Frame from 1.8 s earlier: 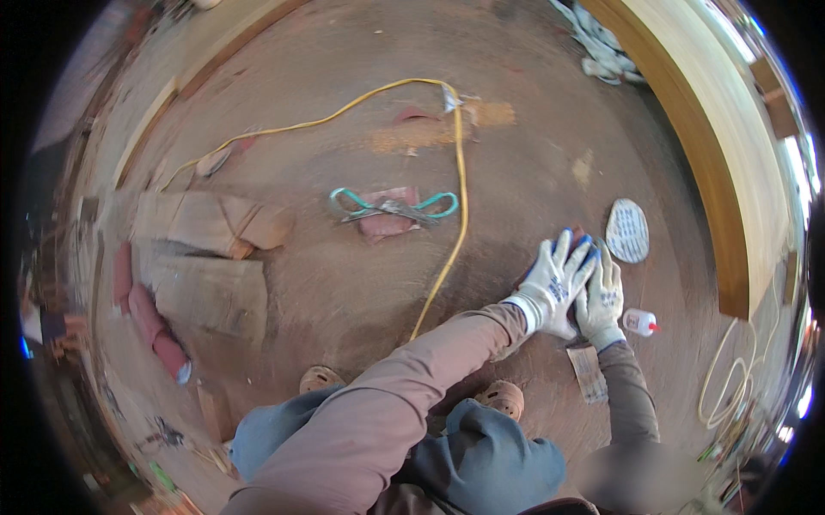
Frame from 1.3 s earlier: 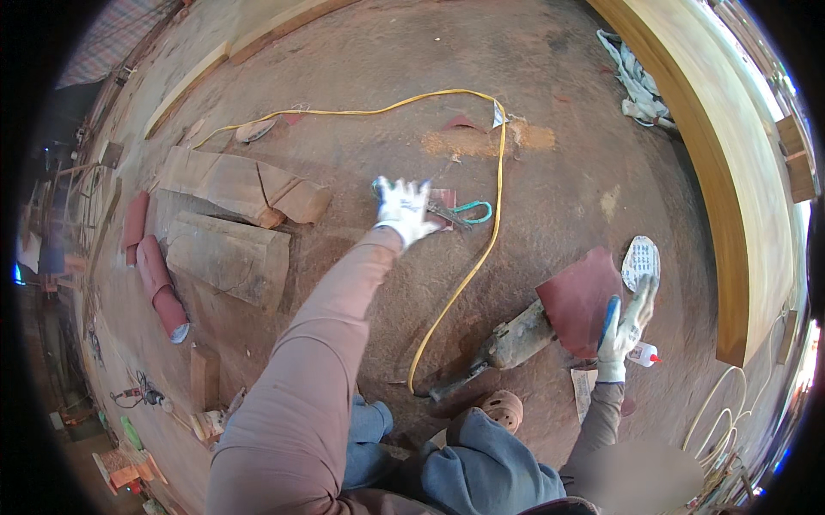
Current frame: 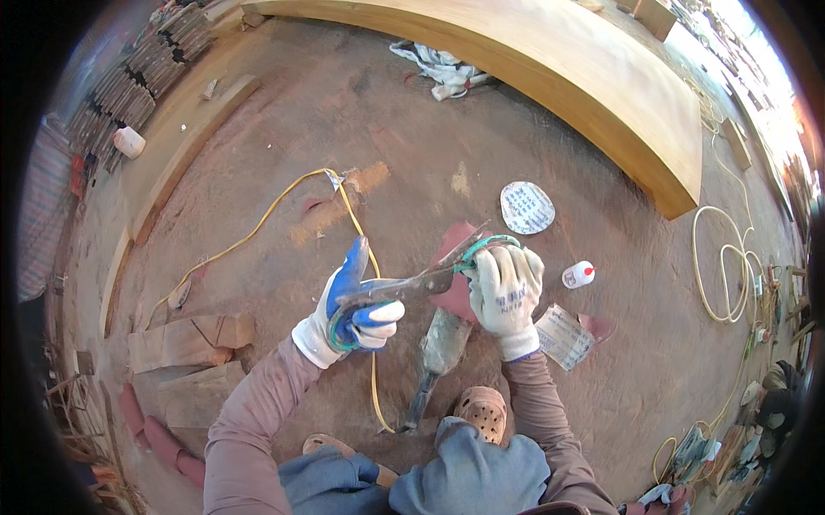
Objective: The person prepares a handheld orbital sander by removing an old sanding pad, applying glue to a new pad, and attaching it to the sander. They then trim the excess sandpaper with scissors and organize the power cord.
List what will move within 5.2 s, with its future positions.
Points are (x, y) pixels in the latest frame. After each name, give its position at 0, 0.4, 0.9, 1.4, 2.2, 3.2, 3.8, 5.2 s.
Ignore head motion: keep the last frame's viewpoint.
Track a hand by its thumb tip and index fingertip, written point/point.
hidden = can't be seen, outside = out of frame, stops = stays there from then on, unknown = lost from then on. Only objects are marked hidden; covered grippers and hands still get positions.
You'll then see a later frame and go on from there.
green-handled scissors: (419, 281) (457, 253) (575, 298) (502, 267) (168, 472) (424, 373) (428, 356) (376, 373)
handheld sander with black disc: (446, 337) (446, 337) (449, 344) (430, 325) (282, 375) (312, 394) (304, 397) (301, 438)
large red sandpaper sheet: (455, 264) (455, 264) (485, 276) (427, 256) (223, 219) (244, 288) (239, 282) (227, 301)
left hand: (353, 238)/(406, 285) (454, 272)/(466, 259) (470, 308)/(485, 272) (410, 277)/(405, 253) (189, 318)/(204, 296) (283, 406)/(274, 380) (221, 378)/(227, 356) (196, 377)/(206, 354)
right hand: (464, 275)/(476, 254) (464, 295)/(468, 277) (539, 315)/(554, 314) (443, 299)/(469, 276) (188, 476)/(181, 472) (422, 424)/(454, 339) (419, 401)/(443, 326) (400, 435)/(405, 336)

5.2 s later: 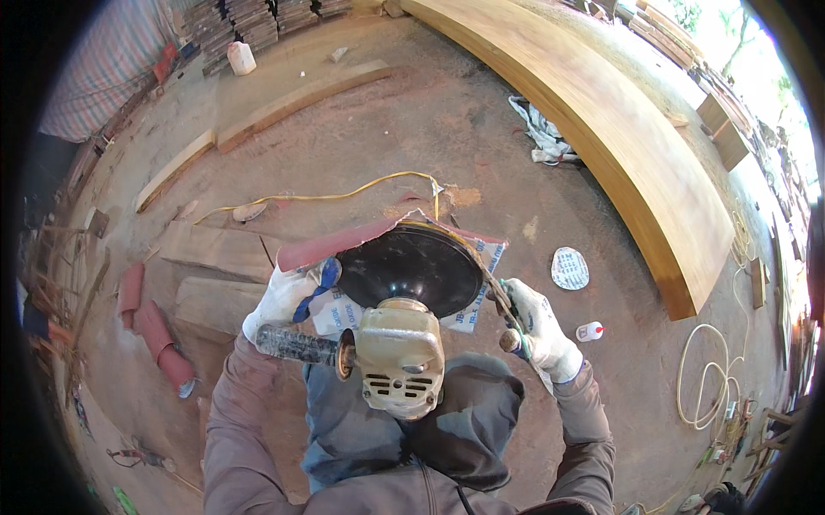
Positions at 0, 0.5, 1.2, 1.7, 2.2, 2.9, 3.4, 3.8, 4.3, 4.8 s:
green-handled scissors: (503, 301) (503, 300) (509, 291) (515, 286) (514, 286) (520, 268) (523, 267) (526, 260) stops
handheld sander with black disc: (400, 345) (404, 353) (406, 358) (404, 354) (410, 355) (419, 352) stops
large red sandpaper sheet: (387, 229) (383, 238) (395, 243) (394, 240) (395, 243) (396, 240) (396, 242) (398, 239) (404, 229) (409, 226)
left hand: (330, 270)/(341, 258) (336, 276)/(344, 257) (331, 283)/(341, 266) (336, 272)/(343, 259) (344, 270)/(350, 256) (344, 268)/(367, 251) (342, 258)/(366, 247) (356, 257)/(380, 248) (365, 255)/(379, 239) (371, 252)/(378, 243)
right hand: (500, 344)/(497, 302) (499, 349)/(500, 294) (491, 352)/(516, 291) (498, 343)/(530, 278) (498, 340)/(531, 287) (502, 333)/(534, 261) (503, 333)/(530, 253) (513, 318)/(543, 229) (505, 328)/(531, 237) (504, 330)/(530, 247)

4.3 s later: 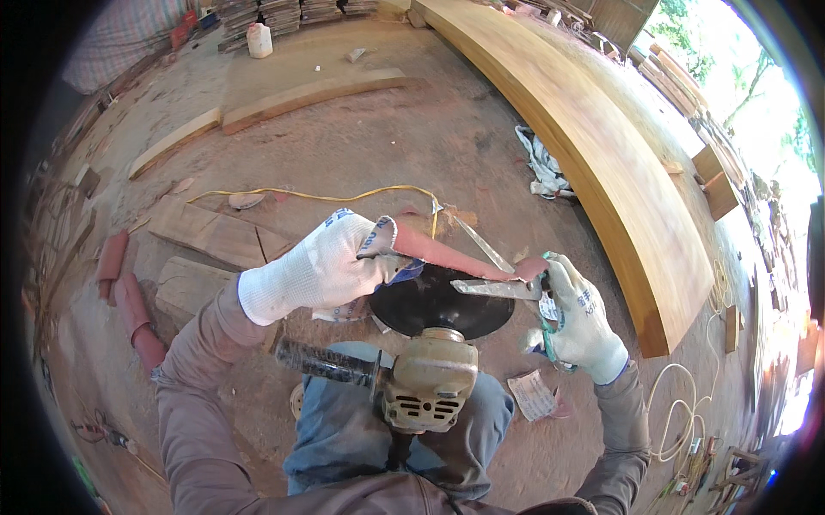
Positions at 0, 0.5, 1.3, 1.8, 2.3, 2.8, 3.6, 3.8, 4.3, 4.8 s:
green-handled scissors: (531, 291) (534, 292) (530, 297) (532, 300) (533, 294) (537, 306) (547, 305) (539, 295) (532, 292) (532, 295)
large red sandpaper sheet: (432, 251) (438, 249) (442, 262) (447, 260) (455, 250) (431, 248) (446, 251) (458, 255) (469, 258) (474, 260)
left hand: (390, 270)/(406, 257) (398, 269)/(404, 261) (406, 264)/(403, 272) (402, 264)/(394, 272) (411, 270)/(423, 259) (390, 309)/(398, 265) (400, 307)/(418, 283) (406, 307)/(425, 280) (402, 303)/(422, 282) (395, 301)/(420, 284)
right hand: (509, 351)/(539, 272) (510, 354)/(536, 280) (517, 354)/(542, 298) (516, 361)/(542, 299) (517, 352)/(546, 287) (522, 351)/(540, 286) (530, 346)/(551, 293) (535, 335)/(556, 290) (520, 341)/(551, 280) (519, 340)/(548, 275)

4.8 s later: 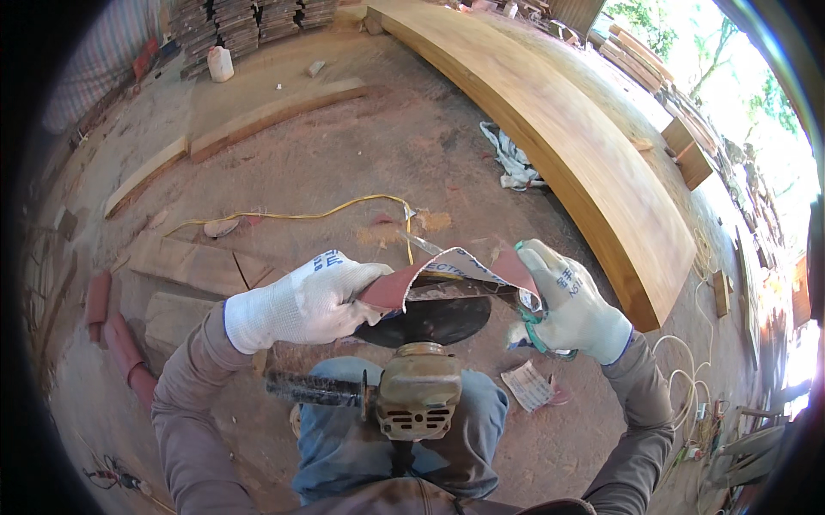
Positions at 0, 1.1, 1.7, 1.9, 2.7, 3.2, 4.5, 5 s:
green-handled scissors: (508, 291) (500, 287) (502, 292) (499, 285) (493, 280) (499, 292) (499, 287) (495, 285)
large red sandpaper sheet: (445, 265) (443, 288) (471, 281) (483, 263) (433, 276) (439, 281) (423, 274) (427, 273)
left hand: (372, 314)/(394, 295) (371, 314)/(394, 289) (397, 308)/(414, 281) (400, 305)/(424, 282) (361, 316)/(378, 282) (357, 309)/(392, 281) (383, 314)/(403, 286) (391, 311)/(410, 284)
right hand: (500, 337)/(522, 270) (499, 339)/(509, 266) (503, 349)/(517, 278) (501, 347)/(518, 269) (500, 340)/(513, 265) (511, 336)/(534, 297) (504, 333)/(519, 275) (502, 326)/(517, 270)

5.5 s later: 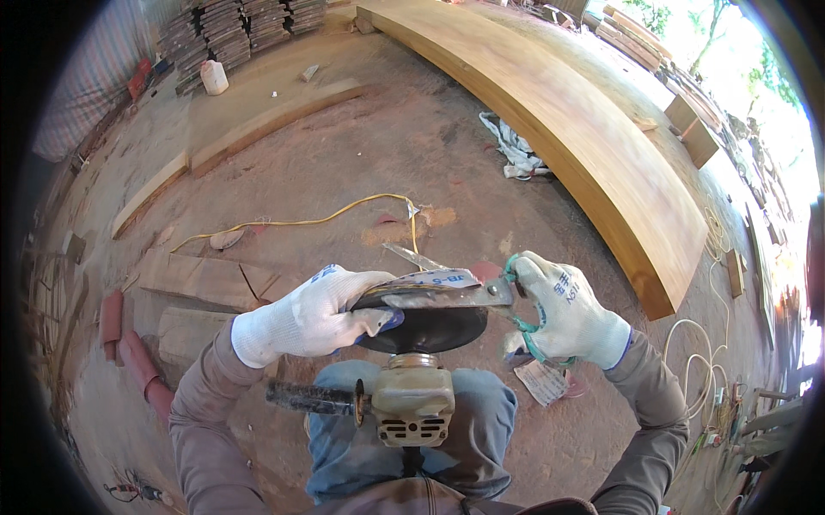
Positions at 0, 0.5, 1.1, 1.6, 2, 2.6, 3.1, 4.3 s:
green-handled scissors: (494, 292) (496, 291) (497, 293) (501, 295) (500, 290) (500, 287) (509, 287) (506, 333)
large red sandpaper sheet: (432, 279) (432, 282) (422, 289) (425, 285) (428, 292) (422, 291) (409, 281) (409, 273)
left hand: (394, 320)/(411, 292) (396, 322)/(416, 296) (390, 321)/(413, 289) (395, 321)/(419, 294) (399, 325)/(428, 300) (414, 328)/(433, 303) (377, 278)/(409, 283) (322, 298)/(354, 292)
right hand: (500, 349)/(514, 283) (515, 331)/(517, 279) (534, 332)/(528, 286) (527, 334)/(526, 283) (530, 327)/(534, 274) (532, 319)/(536, 273) (512, 316)/(534, 287) (466, 257)/(451, 276)

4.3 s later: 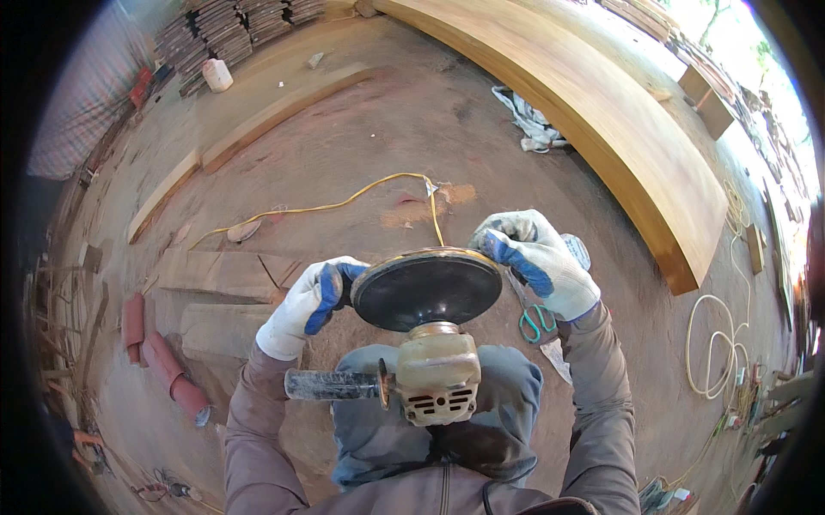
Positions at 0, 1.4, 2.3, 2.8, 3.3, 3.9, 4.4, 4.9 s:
handheld sander with black disc: (436, 364) (382, 346) (316, 444) outside hidden outside outside outside
yellow power cord: (428, 183) (428, 183) (428, 183) (467, 169) (498, 30) (424, 48) (302, 176) (364, 36)
left hand: (339, 284)/(372, 275) (349, 374)/(341, 353) (299, 478)/(289, 471) unknown
right hand: (487, 233)/(473, 253) (478, 290)/(455, 282) (431, 444)/(422, 419) outside outside outside outside outside

